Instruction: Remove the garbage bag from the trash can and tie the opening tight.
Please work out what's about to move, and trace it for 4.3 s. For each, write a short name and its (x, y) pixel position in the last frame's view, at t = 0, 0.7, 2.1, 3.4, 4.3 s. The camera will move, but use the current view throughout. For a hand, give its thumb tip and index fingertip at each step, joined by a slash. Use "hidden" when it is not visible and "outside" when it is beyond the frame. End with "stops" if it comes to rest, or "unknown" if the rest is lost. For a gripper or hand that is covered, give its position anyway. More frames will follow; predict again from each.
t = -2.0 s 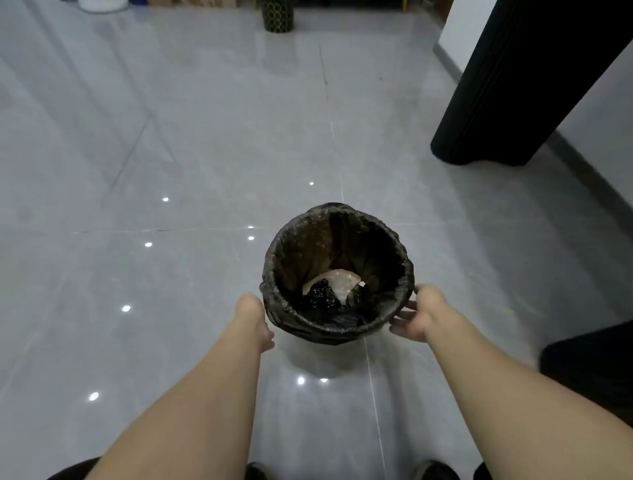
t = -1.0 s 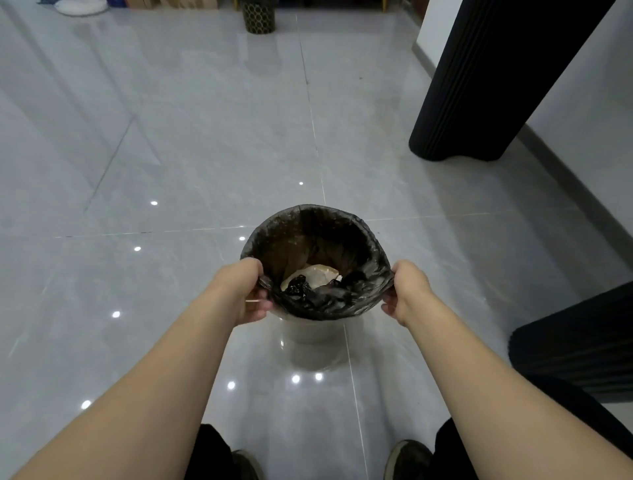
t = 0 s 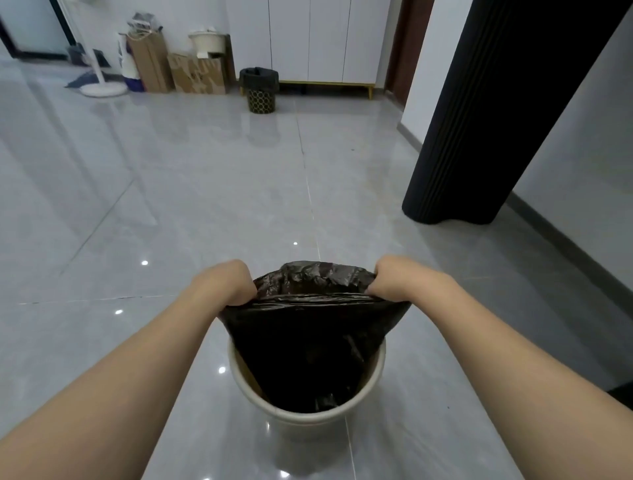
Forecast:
black garbage bag: (312, 335) (318, 301) (178, 335) (183, 326) (143, 345)
left hand: (250, 290)/(237, 295) (306, 185)/(296, 203) (101, 334)/(105, 334) (150, 319)/(141, 282) (108, 312)/(77, 322)
right hand: (371, 288)/(382, 290) (404, 192)/(411, 200) (220, 264)/(212, 267) (213, 249)/(215, 255) (173, 256)/(171, 260)

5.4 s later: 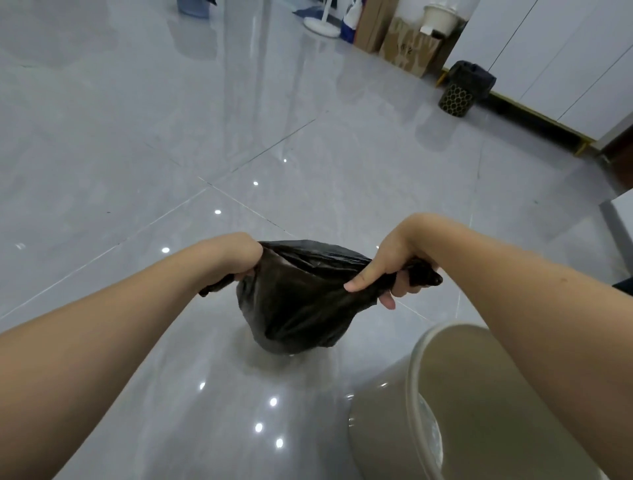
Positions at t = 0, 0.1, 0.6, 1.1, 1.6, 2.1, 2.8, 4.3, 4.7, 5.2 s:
black garbage bag: (302, 295) (297, 296) (266, 266) (253, 278) (257, 279) (273, 273) (231, 295) (241, 279) (240, 301) (229, 314)
left hand: (238, 265)/(244, 273) (240, 261)/(248, 269) (213, 266)/(213, 255) (238, 318)/(234, 330) (201, 326)/(208, 326) (240, 272)/(232, 271) (259, 213)/(252, 215) (241, 231)/(251, 233) (236, 258)/(247, 252) (228, 250)/(258, 251)
right hand: (350, 294)/(396, 304) (356, 295)/(385, 297) (315, 233)/(323, 238) (296, 230)/(285, 231) (296, 229)/(296, 217) (286, 223)/(276, 213) (266, 218)/(239, 255) (260, 238)/(266, 247) (270, 267)/(272, 280) (258, 262)/(261, 284)

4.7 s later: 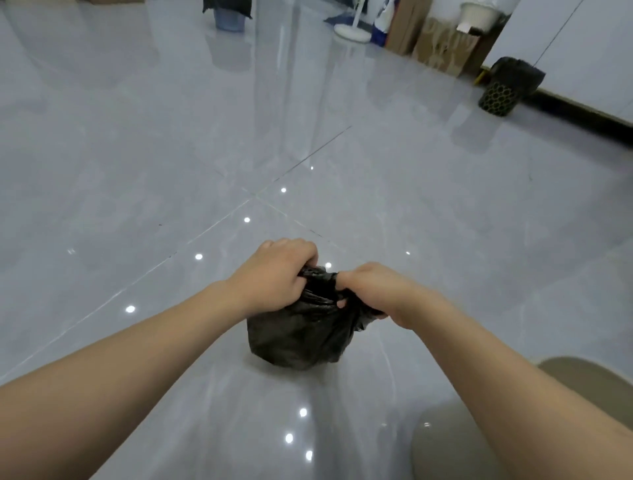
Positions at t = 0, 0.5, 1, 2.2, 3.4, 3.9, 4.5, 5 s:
black garbage bag: (305, 322) (298, 338) (307, 329) (276, 338) (276, 365) (275, 349) (274, 316) (262, 317)
left hand: (297, 275)/(309, 269) (294, 268)/(325, 269) (304, 293)/(323, 272) (280, 283)/(305, 279) (289, 285)/(283, 294) (300, 296)/(282, 301) (211, 260)/(205, 263) (218, 293)/(224, 284)
right hand: (336, 286)/(339, 300) (328, 282)/(333, 306) (325, 301)/(332, 316) (316, 294)/(320, 299) (316, 316)/(310, 328) (317, 278)/(300, 290) (330, 283)/(340, 308) (297, 319)/(317, 327)

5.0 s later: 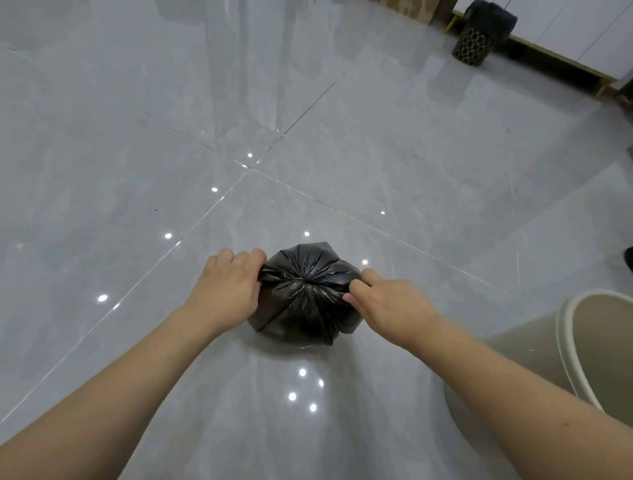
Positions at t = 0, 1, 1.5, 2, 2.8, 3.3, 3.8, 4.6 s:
black garbage bag: (305, 295) (335, 284) (338, 296) (319, 291) (320, 316) (318, 316) (317, 315) (329, 329)
left hand: (253, 277)/(256, 267) (305, 296)/(302, 295) (315, 300)/(307, 307) (300, 246)/(299, 251) (311, 245)/(310, 248) (312, 244)/(308, 250) (316, 252)/(309, 244) (307, 289)/(323, 286)
right hand: (344, 293)/(362, 297) (384, 250)/(376, 257) (342, 271)/(329, 274) (317, 293)/(330, 296) (346, 285)/(339, 273) (348, 290)/(340, 277) (346, 284)/(336, 274) (351, 290)/(366, 291)

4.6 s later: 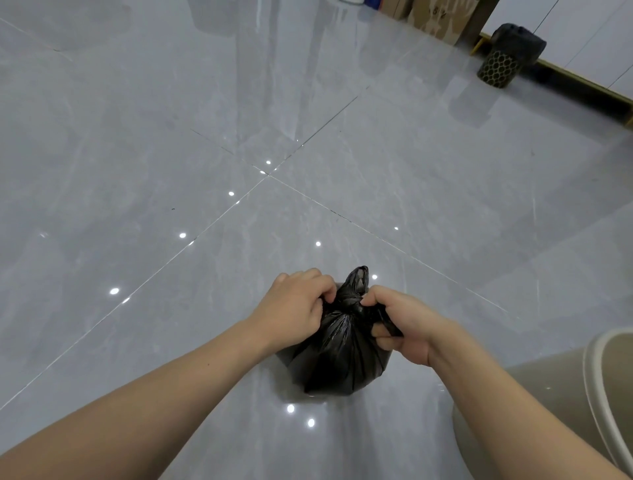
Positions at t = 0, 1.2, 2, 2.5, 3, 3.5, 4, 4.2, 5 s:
black garbage bag: (336, 344) (337, 348) (338, 352) (334, 354) (332, 359) (334, 356) (332, 354) (332, 356) (321, 353)
left hand: (316, 301)/(333, 298) (341, 297)/(342, 298) (339, 301)/(338, 302) (339, 301)/(338, 301) (338, 303)/(336, 307) (350, 328)/(346, 320) (331, 299)/(329, 307) (350, 321)/(337, 318) (316, 318)/(318, 317)
right hand: (362, 305)/(377, 308) (364, 306)/(348, 288) (364, 311)/(357, 293) (364, 317)/(355, 314) (363, 329)/(350, 328) (376, 331)/(360, 333) (360, 311)/(368, 322) (358, 317)/(356, 331) (354, 310)/(349, 318)

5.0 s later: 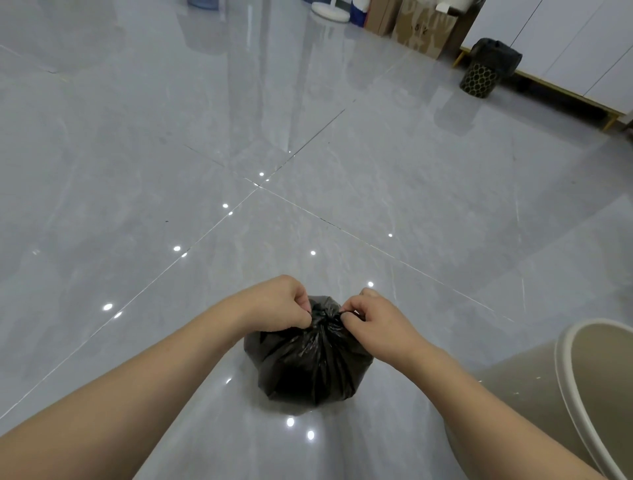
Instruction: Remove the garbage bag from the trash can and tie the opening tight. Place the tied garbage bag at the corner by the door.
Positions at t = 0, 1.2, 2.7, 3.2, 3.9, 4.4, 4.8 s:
black garbage bag: (311, 354) (313, 336) (316, 331) (317, 330) (317, 322) (339, 309) (451, 231)
left hand: (305, 320)/(307, 319) (321, 283)/(306, 285) (275, 278)/(294, 275) (292, 292)/(285, 305) (266, 275)/(265, 260) (314, 263)/(324, 277) (433, 160)/(438, 190)
right hand: (342, 312)/(337, 320) (348, 306)/(344, 317) (356, 306)/(350, 314) (359, 304)/(353, 313) (366, 311)/(356, 315) (382, 292)/(363, 292) (505, 215)/(477, 219)

